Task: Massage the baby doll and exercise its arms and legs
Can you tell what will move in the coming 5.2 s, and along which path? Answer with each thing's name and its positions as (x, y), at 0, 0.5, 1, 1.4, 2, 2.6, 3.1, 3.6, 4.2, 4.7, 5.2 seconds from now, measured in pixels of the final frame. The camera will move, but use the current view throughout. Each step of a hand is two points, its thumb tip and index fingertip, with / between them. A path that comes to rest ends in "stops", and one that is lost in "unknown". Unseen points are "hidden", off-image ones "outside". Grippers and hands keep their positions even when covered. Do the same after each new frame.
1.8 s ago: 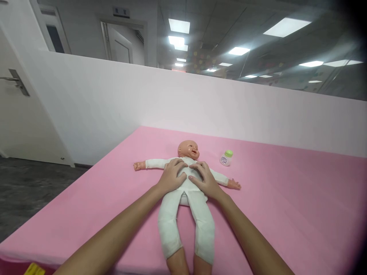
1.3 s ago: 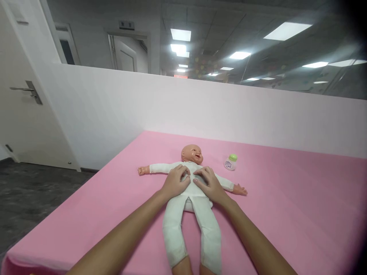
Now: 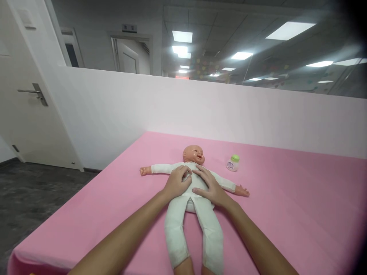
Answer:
right hand: (193, 190)/(192, 171) (195, 184)/(195, 175) stops

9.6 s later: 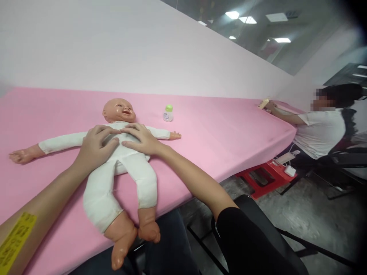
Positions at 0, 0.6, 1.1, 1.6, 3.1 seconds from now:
left hand: (117, 138)/(119, 133) (114, 139)/(117, 135) (115, 139)/(117, 135) (117, 143)/(119, 138) (117, 141)/(126, 137)
right hand: (120, 144)/(117, 132) (117, 145)/(114, 132) (117, 146)/(113, 132) (120, 149)/(115, 137) (127, 147)/(123, 138)

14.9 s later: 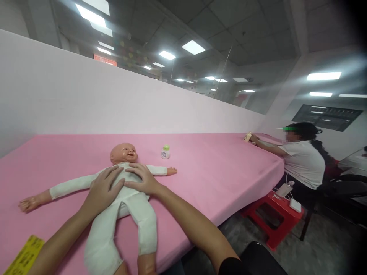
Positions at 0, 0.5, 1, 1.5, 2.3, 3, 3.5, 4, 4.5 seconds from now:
left hand: (122, 179)/(123, 170) (121, 180)/(112, 188) (120, 183)/(112, 192) (124, 186)/(123, 172) (119, 186)/(122, 179) (109, 183)/(96, 196) stops
right hand: (122, 186)/(124, 171) (125, 180)/(125, 177) (128, 180)/(125, 177) (126, 189)/(125, 174) (127, 186)/(125, 174) (130, 183)/(127, 173) stops

